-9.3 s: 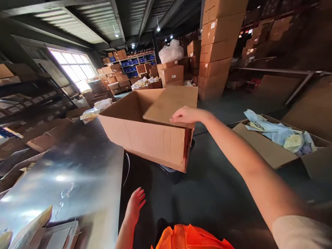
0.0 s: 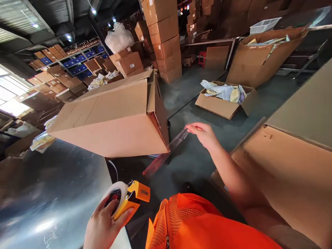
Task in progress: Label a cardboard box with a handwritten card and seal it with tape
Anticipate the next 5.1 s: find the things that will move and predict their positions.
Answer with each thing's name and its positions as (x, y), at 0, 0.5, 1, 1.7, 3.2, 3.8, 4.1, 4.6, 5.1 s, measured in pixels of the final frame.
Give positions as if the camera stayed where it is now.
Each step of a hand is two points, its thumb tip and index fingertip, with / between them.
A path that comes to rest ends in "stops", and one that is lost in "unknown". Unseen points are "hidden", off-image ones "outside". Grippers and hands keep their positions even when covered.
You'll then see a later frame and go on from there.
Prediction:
orange tape dispenser with roll: (126, 199) (123, 191) (120, 184) (122, 173) (126, 136) (108, 165) (106, 180) (101, 199) (112, 196)
right hand: (189, 125)/(188, 126) (169, 106)/(168, 111) (156, 109)/(158, 113) (155, 120)/(147, 102) (151, 130)/(144, 115) (144, 121)/(142, 112) (141, 123)/(142, 113) (142, 133)/(141, 131) (128, 132)/(129, 132)

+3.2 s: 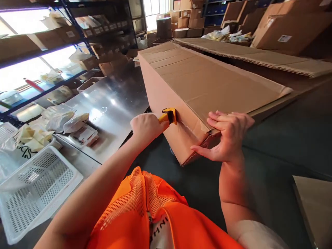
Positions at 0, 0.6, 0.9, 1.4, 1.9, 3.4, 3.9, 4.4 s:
orange tape dispenser with roll: (163, 118) (134, 119) (125, 125) (115, 129) (122, 135) (127, 149) (124, 144) (118, 127)
strip of clear tape: hidden hidden hidden hidden hidden (150, 143) (134, 130) (112, 127)
left hand: (166, 120)/(152, 125) (138, 117)/(131, 125) (129, 123)/(124, 130) (119, 127)/(116, 135) (124, 135)/(121, 139) (125, 152)/(123, 152) (130, 142)/(123, 149) (120, 128)/(116, 135)
right hand: (190, 148)/(206, 124) (197, 129)/(210, 118) (192, 124)/(209, 119) (181, 131)/(183, 129) (172, 114)/(173, 114) (157, 134)/(158, 139) (121, 120)/(123, 126) (92, 120)/(89, 118)

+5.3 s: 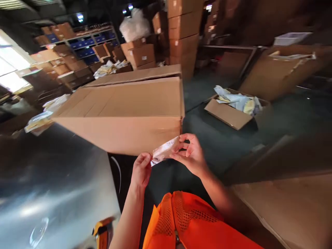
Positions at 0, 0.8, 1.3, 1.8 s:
strip of clear tape: (165, 150) (190, 133) (183, 134) (174, 127)
left hand: (151, 155)/(150, 155) (182, 145)/(181, 147) (174, 143)/(173, 145) (166, 130)/(160, 134)
right hand: (173, 154)/(182, 138) (192, 124)/(193, 122) (186, 123)/(188, 122) (178, 120)/(185, 110)

